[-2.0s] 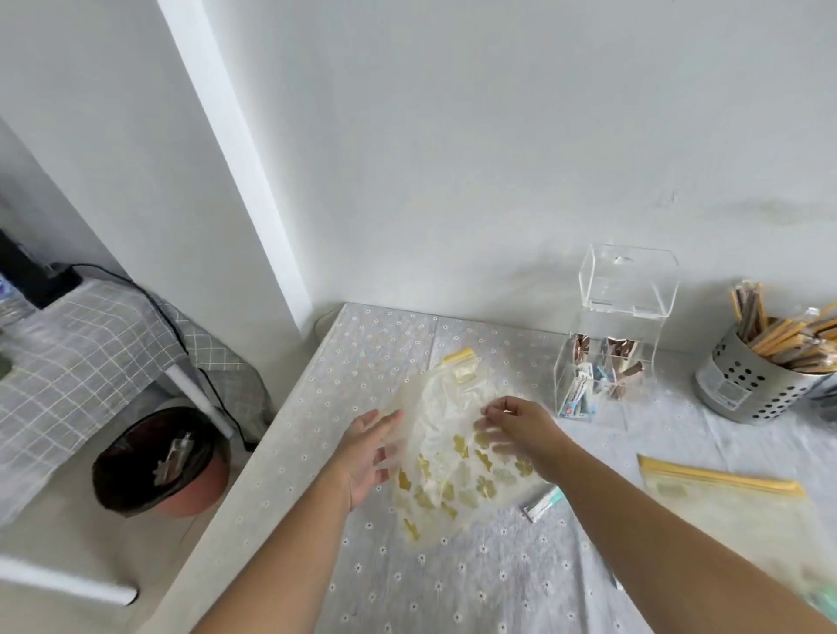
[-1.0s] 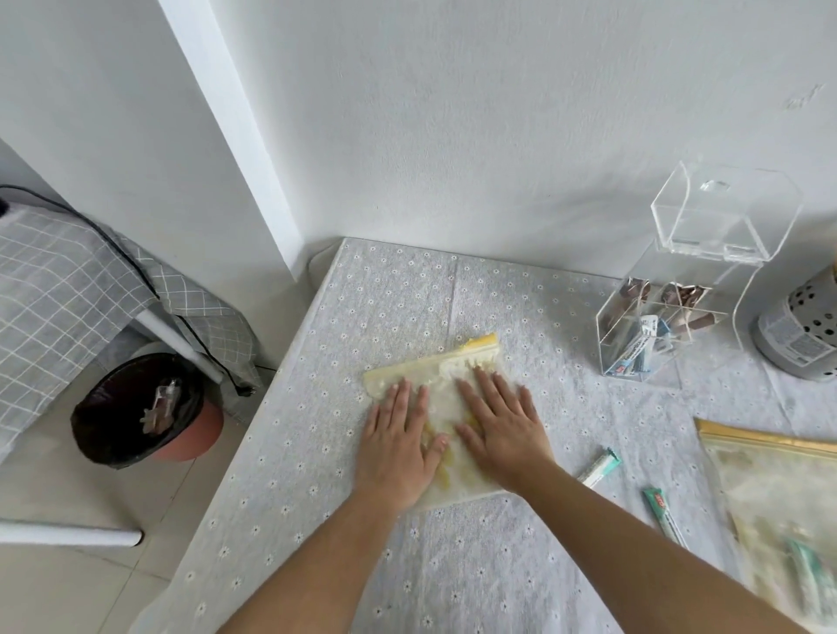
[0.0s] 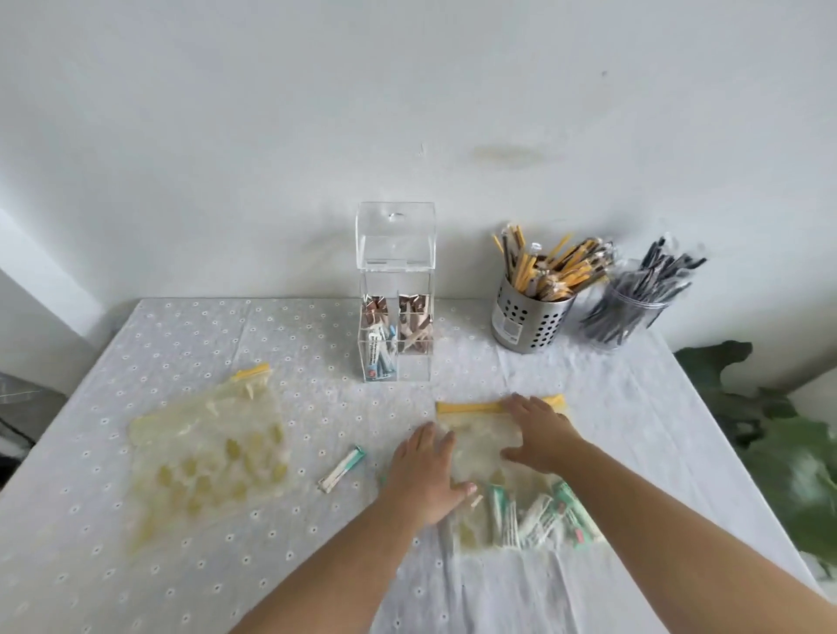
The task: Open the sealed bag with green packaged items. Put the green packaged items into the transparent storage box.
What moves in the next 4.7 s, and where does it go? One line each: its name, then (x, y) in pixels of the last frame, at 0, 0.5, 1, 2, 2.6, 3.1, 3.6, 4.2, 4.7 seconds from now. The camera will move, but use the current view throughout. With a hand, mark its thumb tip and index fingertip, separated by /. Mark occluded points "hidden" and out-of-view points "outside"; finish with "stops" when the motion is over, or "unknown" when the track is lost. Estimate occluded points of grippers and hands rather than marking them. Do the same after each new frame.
yellow patterned zip bag with yellow seal: (510, 473) (524, 458) (479, 440) (469, 470) (463, 460) (449, 433) (441, 413) (449, 435) (444, 443)
left hand: (473, 479)/(453, 424) (484, 429)/(476, 419) (456, 376)/(458, 394) (459, 401)/(464, 412) (447, 387)/(467, 396) (404, 400)/(403, 386) (389, 362)/(395, 361) (408, 398)/(414, 391) (402, 409)/(412, 400)
right hand: (501, 451)/(503, 394) (533, 391)/(533, 393) (471, 392)/(474, 414) (467, 412)/(472, 432) (459, 394)/(449, 412) (490, 382)/(504, 410) (499, 408)/(525, 419) (437, 423)/(437, 414) (443, 470)/(413, 442)

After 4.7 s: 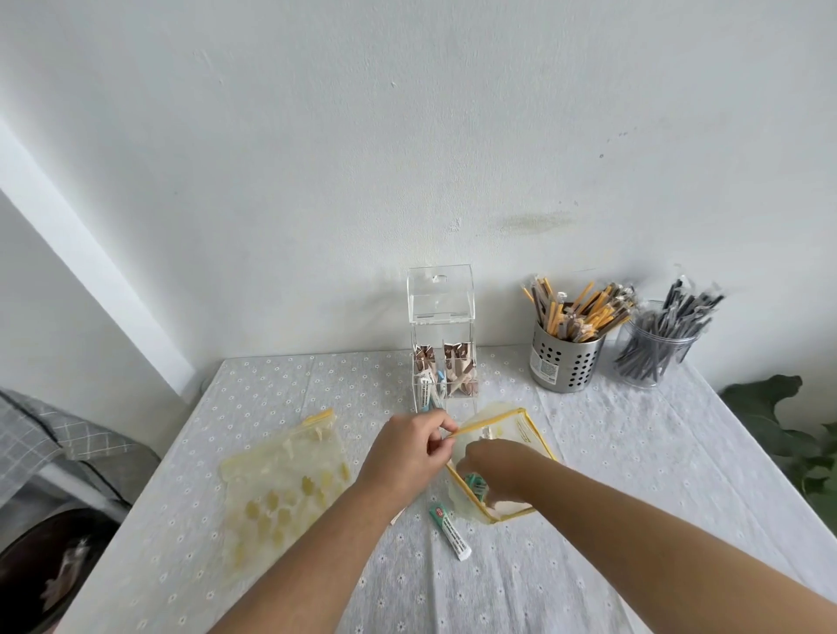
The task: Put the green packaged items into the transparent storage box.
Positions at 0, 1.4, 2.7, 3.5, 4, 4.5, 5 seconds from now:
yellow patterned zip bag with yellow seal: (490, 464) (357, 405) (347, 457) (349, 435) (371, 417) stops
bunch of green and white packets: hidden (455, 343) (464, 401) stops
bunch of green and white packets: hidden hidden hidden (352, 426) (453, 348) (455, 357) (456, 366)
left hand: (452, 433)/(461, 426) (318, 374)/(324, 374) (321, 426)/(326, 421) (322, 395)/(326, 395) (339, 383)/(344, 385) (344, 383)/(349, 384) (346, 383)/(352, 385)
right hand: (492, 497)/(462, 472) (463, 327)/(460, 328) (359, 470)/(339, 455) (355, 413)/(352, 414) (462, 339)/(463, 340) (465, 347)/(465, 349) (463, 357)/(460, 358)

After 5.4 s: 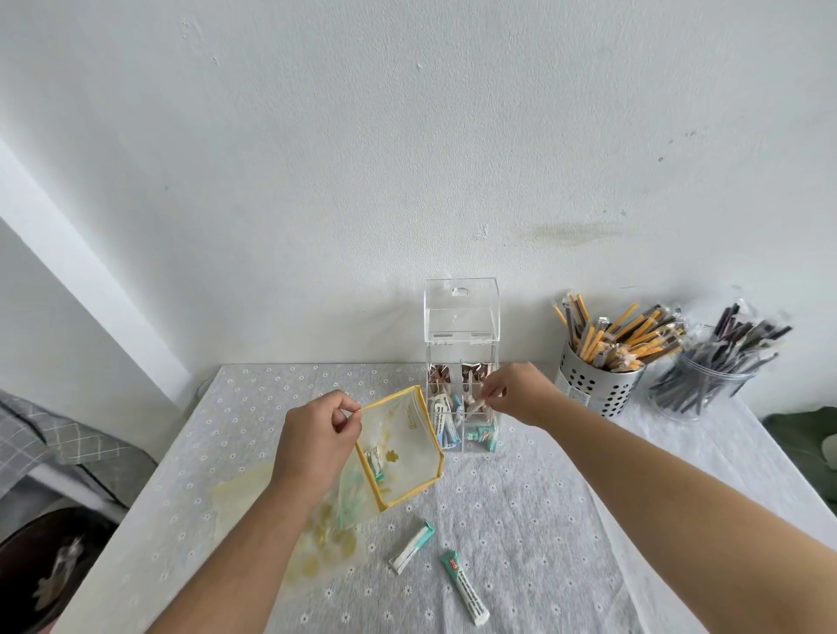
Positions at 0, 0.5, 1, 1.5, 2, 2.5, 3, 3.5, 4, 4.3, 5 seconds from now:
yellow patterned zip bag with yellow seal: (388, 457) (383, 479) (369, 491) (372, 489) (378, 480) (384, 472) (385, 470) (390, 465) (380, 488) (371, 497) (377, 483)
bunch of green and white packets: hidden hidden hidden hidden (376, 487) (460, 367) (476, 386) (485, 417) hidden hidden hidden
left hand: (354, 416)/(360, 418) (354, 427)/(360, 426) (345, 443)/(351, 442) (351, 441)/(358, 441) (352, 432)/(357, 434) (354, 424)/(359, 428) (353, 424)/(361, 426) (356, 417)/(363, 420) (357, 439)/(361, 440) (347, 452)/(352, 450) (353, 436)/(359, 434)
right hand: (489, 400)/(482, 398) (396, 447)/(380, 444) (375, 486)/(358, 472) (362, 497)/(367, 491) (379, 466)/(380, 468) (456, 379)/(467, 376) (483, 386)/(480, 380) (482, 385)/(474, 388) (394, 489)/(380, 473) (382, 508)/(370, 485) (394, 481)/(384, 476)

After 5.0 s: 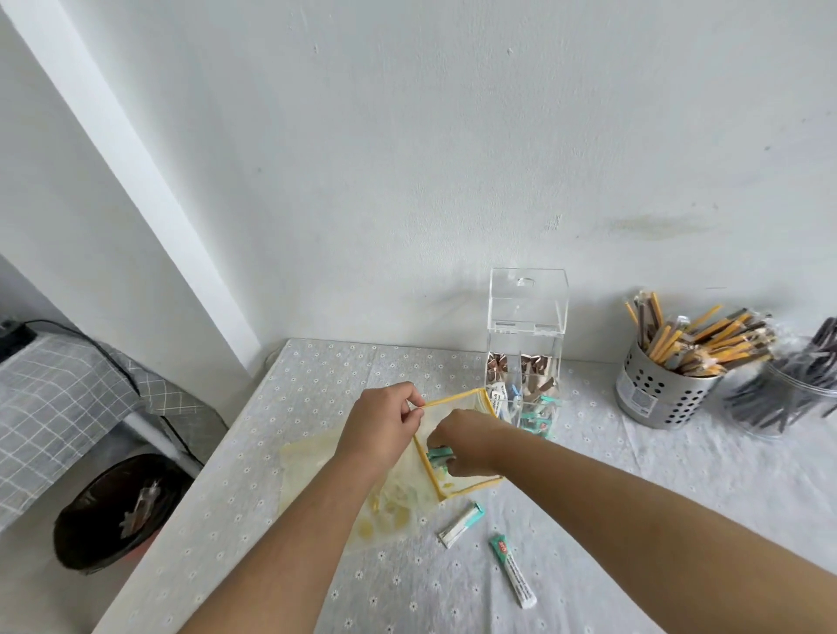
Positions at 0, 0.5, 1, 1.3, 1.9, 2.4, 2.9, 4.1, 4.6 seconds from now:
yellow patterned zip bag with yellow seal: (438, 455) (452, 447) (453, 445) (454, 446) (439, 467) (440, 486) (441, 485) (447, 451) (454, 447)
bunch of green and white packets: (441, 457) (549, 374) (540, 386) (545, 404) hidden hidden hidden hidden hidden
left hand: (418, 408)/(423, 407) (428, 400)/(433, 402) (426, 398)/(432, 399) (429, 395)/(434, 398) (418, 418)/(422, 417) (423, 435)/(424, 434) (420, 433)/(424, 431) (422, 406)/(427, 406) (429, 404)/(433, 404)
right hand: (451, 456)/(441, 451) (530, 374)/(543, 369) (547, 370)/(548, 371) (548, 364)/(548, 371) (439, 475)/(439, 450) (430, 459)/(432, 460) (414, 491)/(416, 484) (563, 358)/(558, 360) (557, 378)/(541, 379)

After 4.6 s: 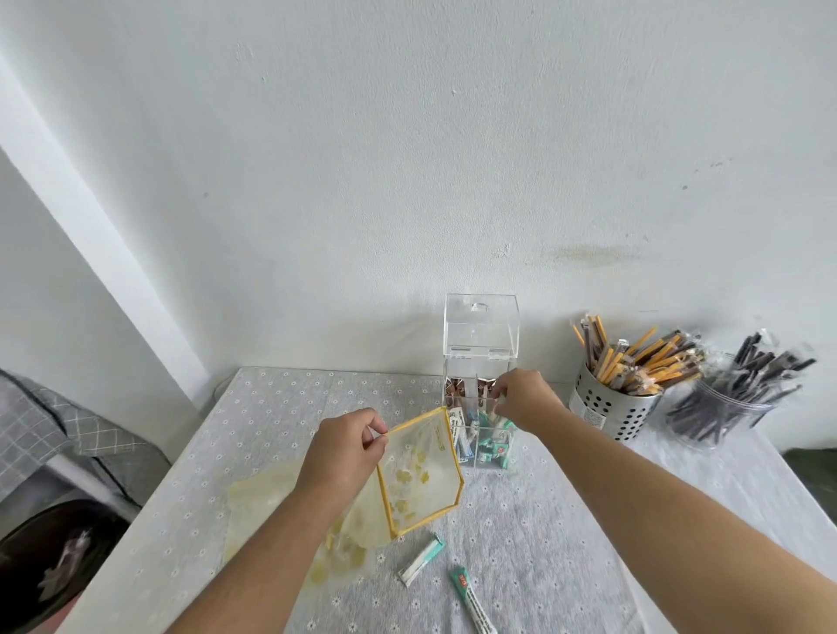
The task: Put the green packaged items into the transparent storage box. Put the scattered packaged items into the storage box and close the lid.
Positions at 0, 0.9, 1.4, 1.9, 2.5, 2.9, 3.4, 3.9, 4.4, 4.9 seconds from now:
yellow patterned zip bag with yellow seal: (408, 481) (413, 483) (412, 484) (413, 483) (414, 482) (416, 482) (398, 466) (353, 501) (292, 517) (288, 521)
bunch of green and white packets: (497, 412) (485, 409) (483, 409) (483, 423) (489, 429) (489, 428) hidden hidden hidden hidden
left hand: (382, 437)/(386, 438) (390, 437)/(394, 439) (389, 439)/(393, 441) (390, 442)/(395, 442) (392, 438)/(397, 438) (393, 439)/(397, 439) (378, 410)/(385, 415) (196, 450)/(287, 454) (255, 522)/(243, 536) (294, 524)/(290, 485)
right hand: (509, 404)/(495, 405) (493, 427)/(500, 416) (497, 400)/(487, 402) (498, 403)/(483, 402) (497, 405)/(492, 413) (501, 421)/(494, 423) (476, 430)/(448, 391) (407, 436)/(410, 442) (348, 504)/(354, 492) (304, 506)/(307, 466)

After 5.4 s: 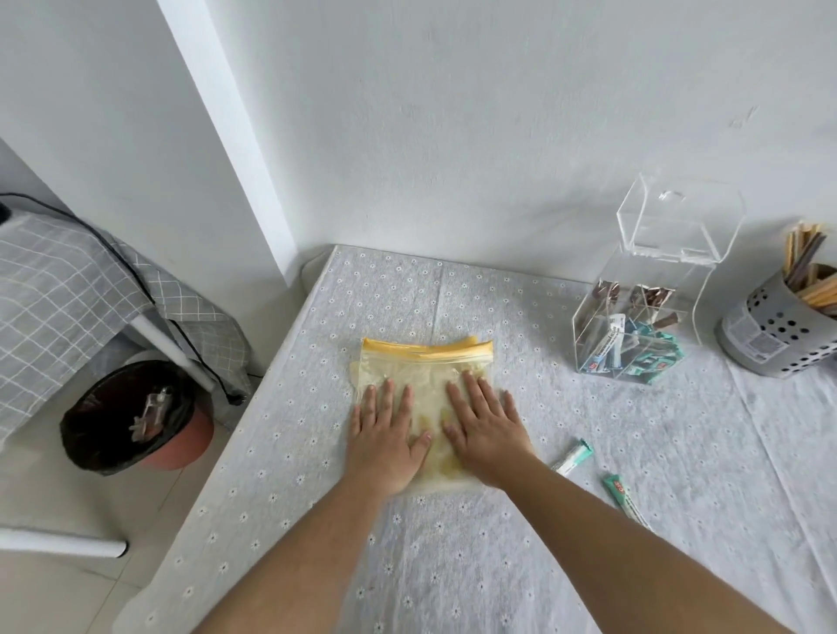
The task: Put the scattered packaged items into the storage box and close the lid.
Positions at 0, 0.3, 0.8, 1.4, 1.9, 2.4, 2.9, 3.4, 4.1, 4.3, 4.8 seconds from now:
yellow patterned zip bag with yellow seal: (429, 416) (414, 406) stops
green and white stick packet: (573, 459) (573, 459) (573, 460) (599, 396) (616, 370) (610, 373) (620, 347) (675, 317) hidden hidden hidden
green and white stick packet: (625, 502) (625, 504) (625, 508) (718, 375) (690, 313) (653, 329) hidden hidden hidden hidden hidden
left hand: (429, 425)/(407, 379) (475, 420)/(453, 373) (569, 471)/(560, 451) (605, 402)/(608, 399) (617, 360)/(636, 363) (608, 366)/(632, 366) (622, 335)/(636, 333) (692, 302)/(695, 302) (656, 333)/(647, 290) (648, 330)/(640, 279) (646, 320)/(637, 289)
right hand: (447, 418)/(450, 377) (534, 414)/(527, 393) (619, 488)/(604, 467) (712, 381)/(725, 374) (720, 303)/(698, 305) (676, 324)/(660, 324) (706, 314)/(689, 315) (704, 340)/(695, 335) (671, 322)/(655, 303) (674, 319)/(665, 319) (680, 312)/(667, 314)

